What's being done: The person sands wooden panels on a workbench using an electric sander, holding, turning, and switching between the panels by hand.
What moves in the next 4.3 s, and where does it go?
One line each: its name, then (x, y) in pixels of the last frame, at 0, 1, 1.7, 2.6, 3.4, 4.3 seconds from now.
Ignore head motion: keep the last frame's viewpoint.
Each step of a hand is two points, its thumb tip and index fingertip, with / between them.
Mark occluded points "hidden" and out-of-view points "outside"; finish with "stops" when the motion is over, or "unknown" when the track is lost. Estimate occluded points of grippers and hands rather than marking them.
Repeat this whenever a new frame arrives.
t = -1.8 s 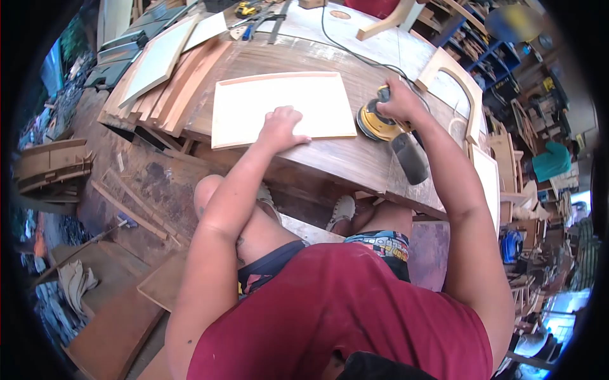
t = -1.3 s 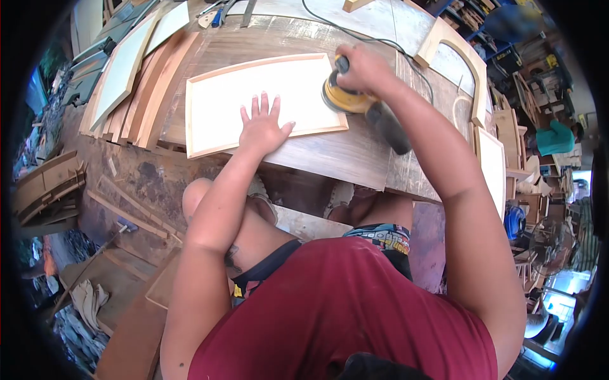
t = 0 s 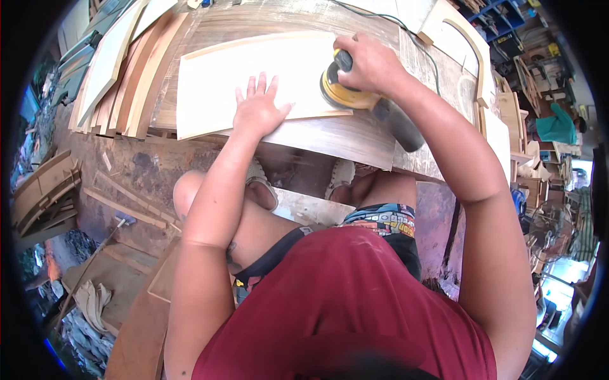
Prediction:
yellow and black electric orbital sander: (349, 86) (350, 110) (340, 124) (370, 94) (366, 68) (270, 28)
right hand: (344, 73)/(337, 45) (348, 100)/(340, 70) (342, 117)/(328, 88) (368, 79)/(364, 54) (365, 51)/(362, 28) (255, 15)/outside

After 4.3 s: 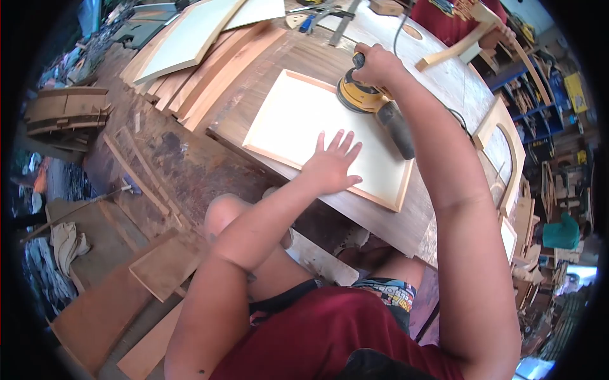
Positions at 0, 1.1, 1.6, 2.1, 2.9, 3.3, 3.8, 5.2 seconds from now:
yellow and black electric orbital sander: (363, 92) (322, 71) (389, 108) (434, 140) (422, 214) (426, 191) (420, 123) (318, 76)
white panel with wooden frame: (330, 136) (325, 139) (340, 140) (346, 143) (346, 142) (346, 142) (339, 139) (331, 139)
right hand: (357, 73)/(357, 49) (311, 54)/(312, 29) (388, 91)/(389, 66) (435, 123)/(441, 100) (427, 209)/(434, 187) (432, 178)/(438, 156) (421, 108)/(424, 86) (306, 59)/(306, 36)

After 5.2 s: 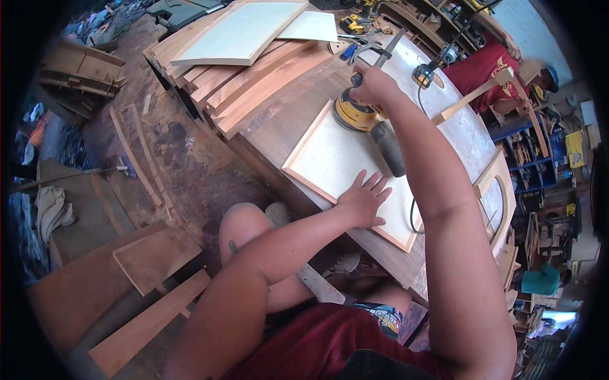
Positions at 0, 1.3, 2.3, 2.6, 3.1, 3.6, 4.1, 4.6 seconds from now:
yellow and black electric orbital sander: (358, 110) (382, 126) (363, 116) (383, 130) (422, 166) (446, 200) (446, 197) (420, 162)
white panel with wooden frame: (357, 171) (360, 178) (360, 176) (364, 181) (370, 183) stops
right hand: (353, 92)/(356, 69) (381, 110)/(383, 87) (358, 99)/(362, 73) (382, 114)/(386, 88) (429, 153)/(433, 132) (454, 189)/(460, 171) (451, 185)/(457, 165) (424, 149)/(428, 126)

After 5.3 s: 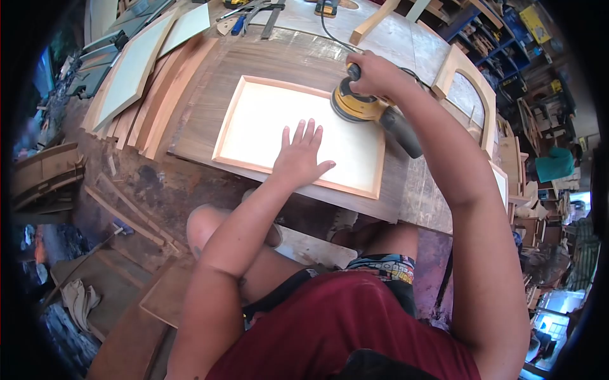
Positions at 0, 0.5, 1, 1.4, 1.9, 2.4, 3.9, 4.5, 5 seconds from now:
yellow and black electric orbital sander: (357, 101) (319, 87) (329, 89) (353, 96) (368, 101) (298, 83) (388, 111) (393, 173) (370, 104)
right hand: (354, 84)/(350, 61) (313, 69)/(306, 47) (324, 71)/(317, 47) (350, 78)/(345, 54) (365, 83)/(363, 58) (285, 68)/(279, 43) (387, 96)/(384, 73) (397, 163)/(397, 138) (365, 89)/(361, 64)

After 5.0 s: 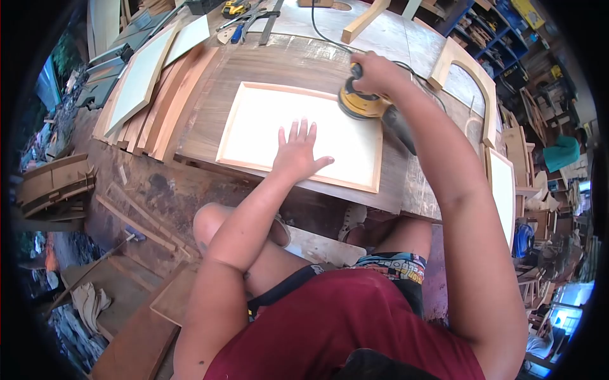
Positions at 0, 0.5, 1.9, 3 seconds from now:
yellow and black electric orbital sander: (364, 98) (317, 86) (374, 101) (361, 193)
right hand: (357, 83)/(352, 60) (306, 71)/(299, 47) (369, 84)/(364, 59) (365, 186)/(355, 162)

